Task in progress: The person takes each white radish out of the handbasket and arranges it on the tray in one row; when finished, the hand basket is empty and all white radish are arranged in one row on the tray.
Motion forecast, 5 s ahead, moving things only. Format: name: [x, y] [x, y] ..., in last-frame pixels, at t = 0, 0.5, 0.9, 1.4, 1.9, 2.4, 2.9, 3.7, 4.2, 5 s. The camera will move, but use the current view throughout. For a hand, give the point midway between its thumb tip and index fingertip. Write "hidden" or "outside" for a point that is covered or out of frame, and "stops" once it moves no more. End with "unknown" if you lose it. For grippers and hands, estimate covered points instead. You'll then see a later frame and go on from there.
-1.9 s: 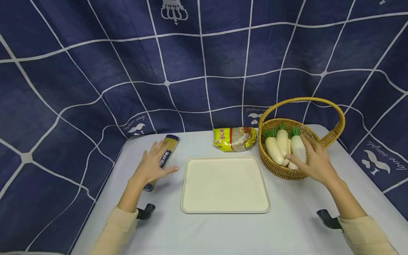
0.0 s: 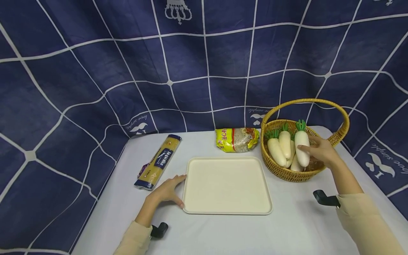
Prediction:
white radish with green leaves: [302, 147] [300, 153] [296, 160] [285, 167] [274, 168] [263, 168] [252, 168] [236, 170] [222, 176] [208, 186]
right hand: [305, 142] [304, 147] [300, 154] [289, 161] [277, 161] [266, 162] [255, 161] [235, 164] [222, 170] [206, 180]

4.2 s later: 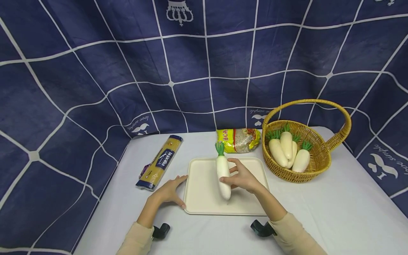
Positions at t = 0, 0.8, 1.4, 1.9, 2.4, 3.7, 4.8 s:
white radish with green leaves: [223, 176] [210, 186] [203, 191] [201, 190] [200, 191] stops
right hand: [223, 171] [208, 180] [201, 186] [199, 185] [198, 187] [198, 186] [251, 151]

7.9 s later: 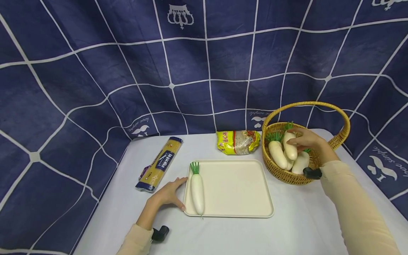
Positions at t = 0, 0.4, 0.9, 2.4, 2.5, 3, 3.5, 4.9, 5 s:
cream-white radish with green leaves: [290, 146] [292, 145] [293, 146] [288, 163] [286, 165] [277, 169] [267, 171] [235, 181] [233, 182]
right hand: [288, 138] [290, 136] [291, 136] [285, 154] [283, 155] [274, 160] [262, 163] [228, 174] [226, 175]

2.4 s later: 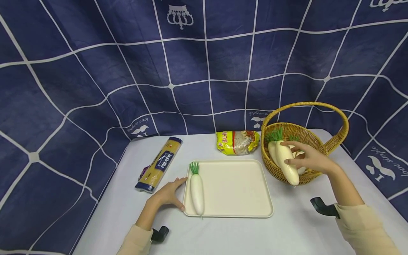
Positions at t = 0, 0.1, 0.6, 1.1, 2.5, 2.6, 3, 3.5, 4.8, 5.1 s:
cream-white radish with green leaves: [287, 163] [285, 165] [276, 169] [266, 171] [234, 181] [232, 182] [225, 189] [219, 193] [216, 194] [215, 194]
right hand: [284, 154] [282, 155] [273, 160] [262, 163] [227, 175] [226, 175] [218, 183] [213, 187] stops

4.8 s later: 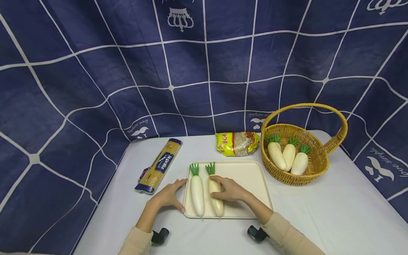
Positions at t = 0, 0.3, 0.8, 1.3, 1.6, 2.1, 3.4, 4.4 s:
right hand: [208, 188] [211, 186] [227, 174] [251, 158] [263, 150] [270, 147] [270, 150] [274, 148]

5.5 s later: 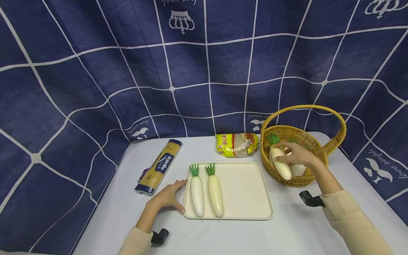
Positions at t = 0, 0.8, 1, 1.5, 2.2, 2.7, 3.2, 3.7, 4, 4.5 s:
cream-white radish with green leaves: [280, 163] [280, 169] [280, 170] [278, 173] [267, 179] [257, 183] [249, 187] [239, 190] [236, 192] [232, 194]
right hand: [275, 155] [274, 160] [274, 161] [273, 164] [260, 170] [250, 176] [241, 180] [232, 184] [229, 186] [225, 188]

